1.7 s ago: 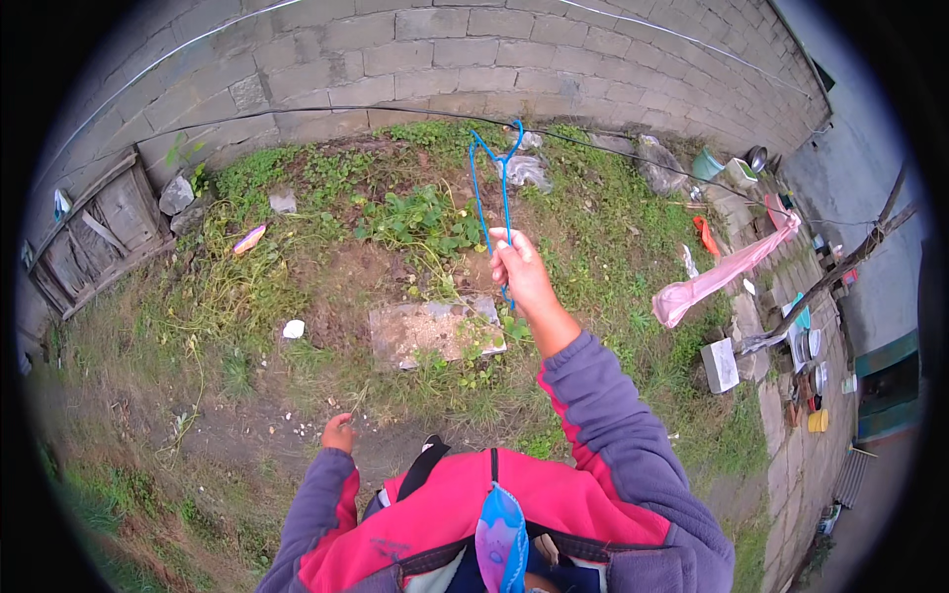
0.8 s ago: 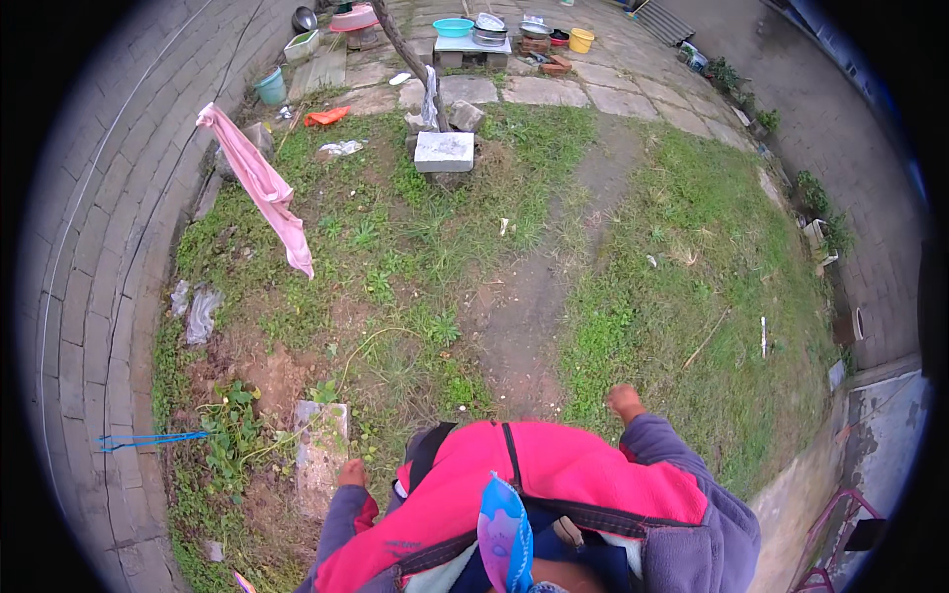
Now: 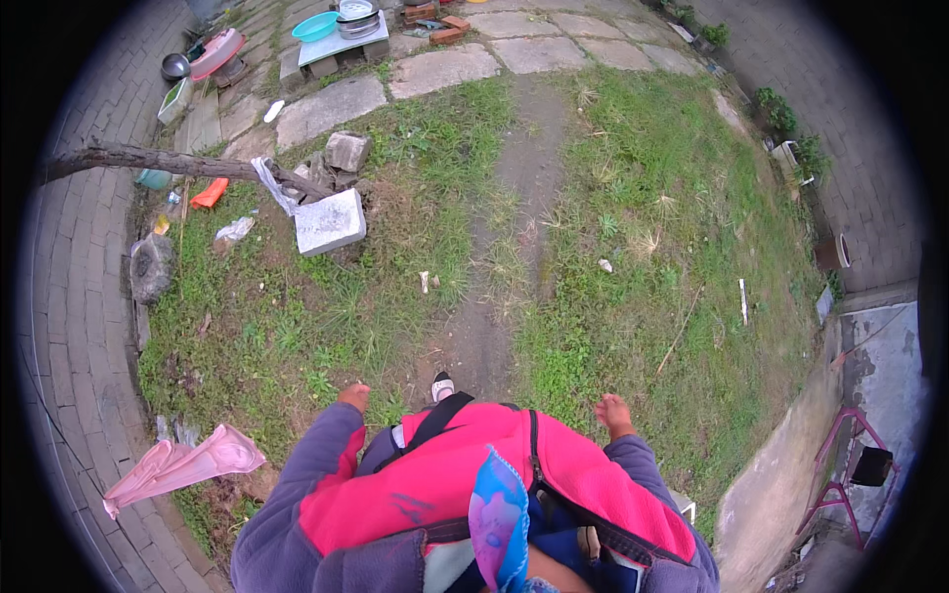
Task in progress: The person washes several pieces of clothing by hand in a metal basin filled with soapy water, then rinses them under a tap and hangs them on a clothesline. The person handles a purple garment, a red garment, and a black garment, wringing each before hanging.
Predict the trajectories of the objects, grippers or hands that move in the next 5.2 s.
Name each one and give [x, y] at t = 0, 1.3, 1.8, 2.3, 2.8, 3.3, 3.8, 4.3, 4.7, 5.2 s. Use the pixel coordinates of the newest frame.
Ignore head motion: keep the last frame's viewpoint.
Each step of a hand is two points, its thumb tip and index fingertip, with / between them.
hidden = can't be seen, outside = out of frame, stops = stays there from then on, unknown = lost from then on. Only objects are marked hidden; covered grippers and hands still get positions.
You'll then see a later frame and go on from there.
left hand: [365, 395]/[368, 390] [504, 50]/[504, 51] [476, 79]/[470, 84] outside [486, 11]/[484, 14] outside outside outside stops
right hand: [603, 398]/[599, 399] [654, 143]/[658, 148] [587, 13]/[584, 13] [626, 41]/[627, 43] outside outside outside outside outside outside

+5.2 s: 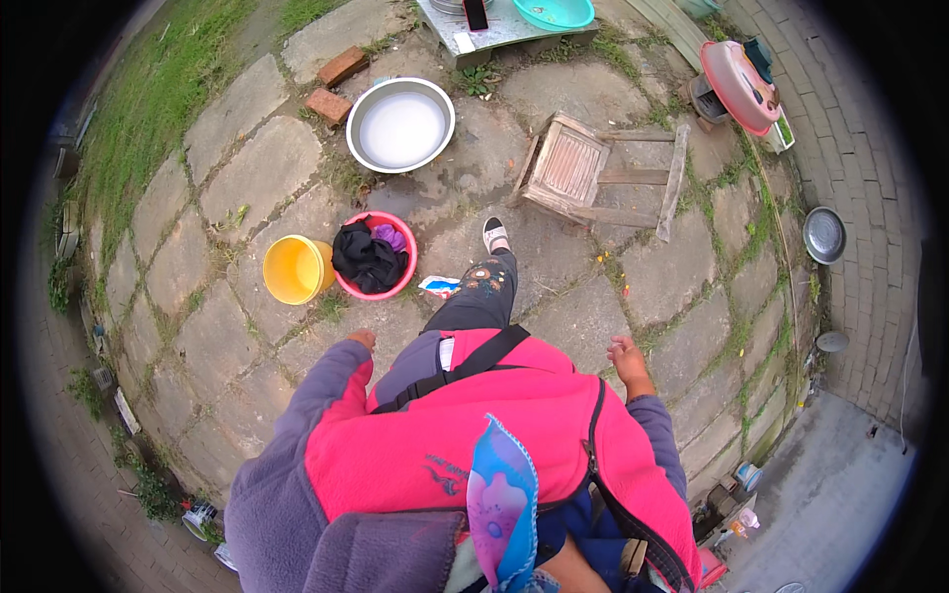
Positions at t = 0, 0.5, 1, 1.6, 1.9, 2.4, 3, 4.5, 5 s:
purple garment: [389, 236] [389, 236] [389, 236] [389, 236] [389, 236] [389, 236] [385, 239] [404, 136] [405, 138]
left hand: [375, 332]/[376, 335] [377, 214]/[380, 212] [385, 280]/[386, 279] [458, 209]/[451, 221] [517, 198]/[508, 204] [473, 190]/[476, 192] [401, 239]/[389, 244] [402, 153]/[396, 161] [423, 144]/[408, 148]
right hand: [614, 347]/[612, 341] [606, 218]/[603, 218] [539, 98]/[536, 99] [528, 114]/[527, 118] [549, 101]/[549, 101] [525, 107]/[526, 115] [446, 133]/[438, 146] [406, 118]/[404, 117] [415, 140]/[399, 139]

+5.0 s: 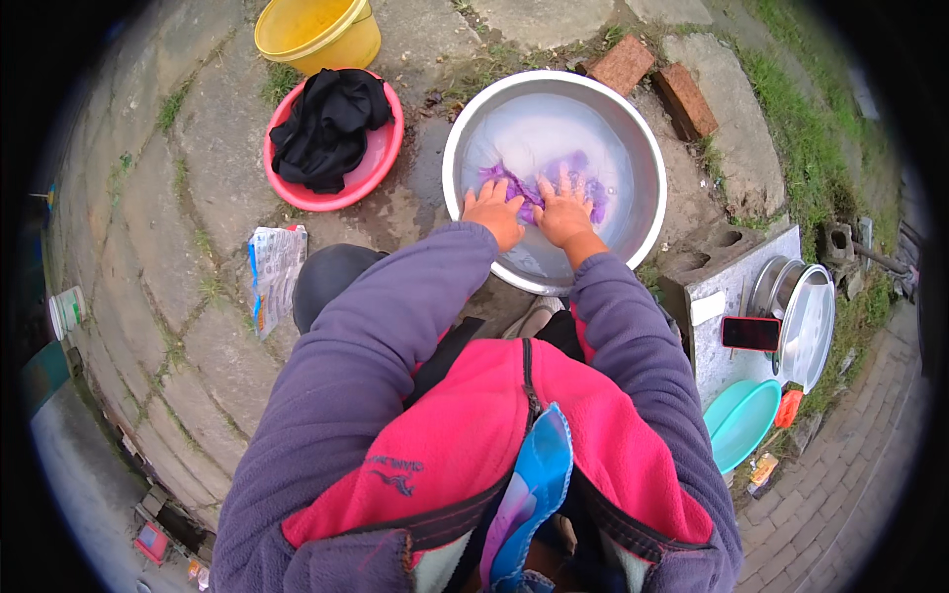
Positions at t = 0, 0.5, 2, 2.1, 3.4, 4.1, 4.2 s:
purple garment: [540, 190] [534, 197] [523, 183] [520, 182] [543, 182] [517, 172] [517, 172]
left hand: [523, 224]/[520, 194] [513, 165]/[532, 174] [510, 173]/[518, 187] [505, 168]/[518, 183] [526, 179]/[521, 178] [288, 101]/[289, 102] [276, 112]/[276, 114]
right hand: [536, 207]/[542, 177] [529, 179]/[539, 179] [558, 161]/[572, 164] [532, 165]/[543, 169] [571, 158]/[582, 165] [551, 169]/[562, 144] [552, 173]/[562, 146]

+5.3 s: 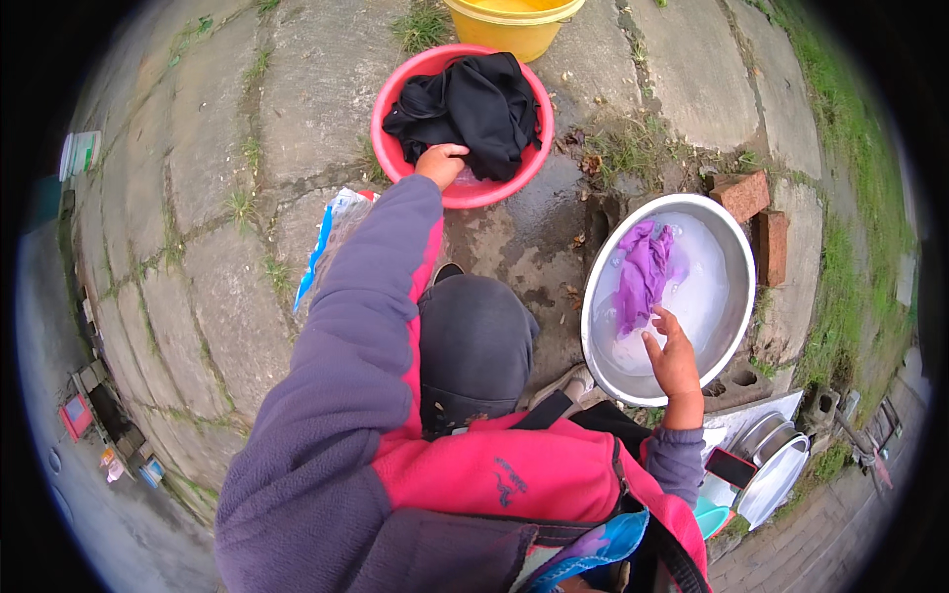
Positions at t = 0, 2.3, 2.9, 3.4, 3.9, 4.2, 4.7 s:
purple garment: [644, 271] [640, 281] [655, 312] [655, 312] [672, 267] [671, 282] [666, 272]
red garment: hidden [658, 268] [648, 257] [646, 275] [632, 254] [656, 291] [665, 309]
left hand: [457, 167]/[467, 155] [630, 300]/[653, 273] [657, 242]/[653, 260] [638, 249]/[634, 247] [645, 227]/[657, 250] [658, 269]/[644, 264] [651, 235]/[660, 251]
right hand: [645, 337]/[658, 307] [640, 295]/[663, 278] [645, 278]/[652, 273] [683, 274]/[702, 275] [645, 274]/[645, 280] [703, 283]/[702, 290] [646, 280]/[648, 283]

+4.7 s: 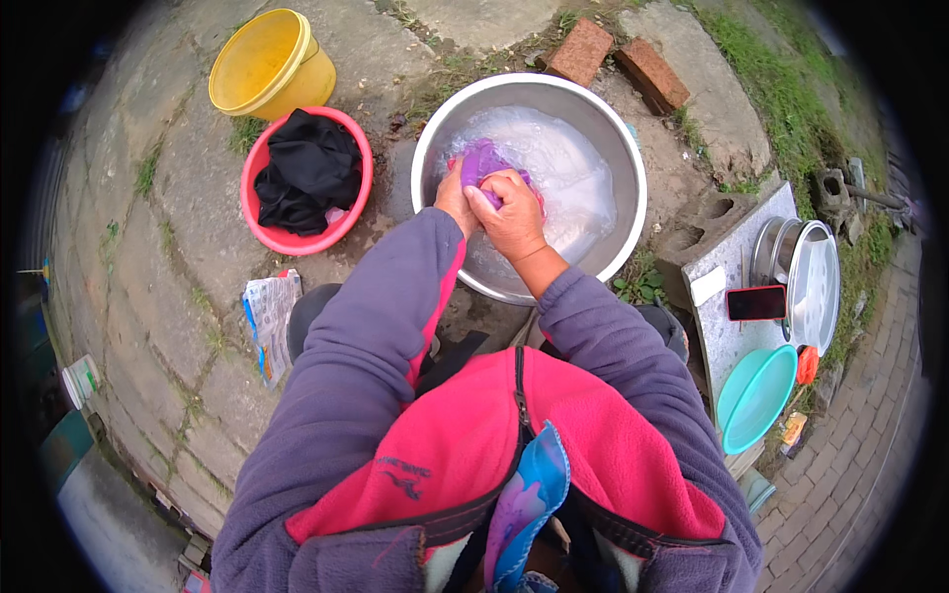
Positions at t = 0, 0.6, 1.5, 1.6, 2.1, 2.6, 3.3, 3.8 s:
purple garment: [483, 166] [507, 162] [499, 143] [499, 160] [513, 174] [522, 187] [547, 155] [531, 146]
red garment: [531, 196] [594, 190] [564, 170] [554, 170] [557, 154] [547, 149] [541, 106] [520, 212]
left hand: [471, 148]/[496, 153] [500, 211]/[510, 164] [536, 176]/[522, 142] [526, 220]/[510, 180] [502, 200]/[504, 185] [512, 201]/[508, 203] [547, 203]/[513, 111] [539, 188]/[533, 153]
right hand: [476, 186]/[488, 187] [528, 195]/[538, 155] [589, 143]/[591, 128] [570, 177]/[570, 169] [554, 199]/[564, 173] [556, 195]/[570, 167] [582, 151]/[570, 110] [572, 146]/[567, 122]

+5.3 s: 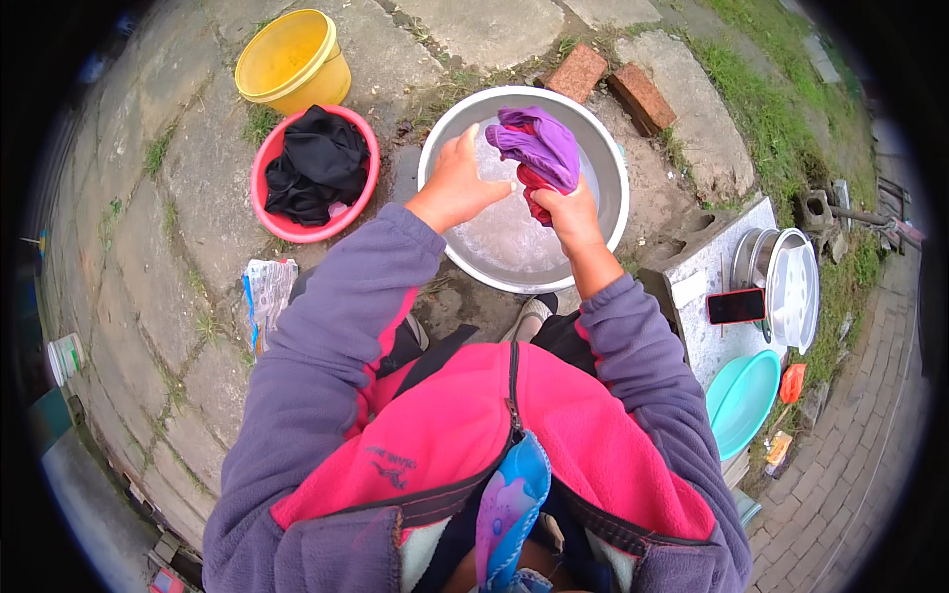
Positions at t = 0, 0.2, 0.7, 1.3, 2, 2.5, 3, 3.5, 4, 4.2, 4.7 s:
purple garment: [540, 145] [530, 148] [492, 165] [508, 208] [525, 230] [530, 213] [536, 221] [535, 227] [538, 163] [538, 158] [487, 190]
red garment: [537, 193] [500, 135] hidden hidden hidden hidden hidden hidden hidden hidden [472, 134]
left hand: [513, 185]/[479, 121] [530, 172]/[514, 165] [496, 173]/[517, 161] [517, 201]/[534, 196] [544, 228]/[553, 220] [548, 213]/[539, 153] [540, 196]/[567, 201] [556, 219]/[563, 214] [541, 181]/[522, 167] [529, 183]/[506, 133] [479, 138]/[509, 143]
right hand: [531, 193]/[538, 169] [523, 193]/[542, 166] [555, 172]/[576, 124] [537, 166]/[514, 142] [511, 170]/[509, 164] [535, 130]/[529, 122] [599, 132]/[546, 102] [517, 155]/[508, 146] [527, 140]/[531, 123] [520, 158]/[531, 130] [489, 246]/[481, 169]

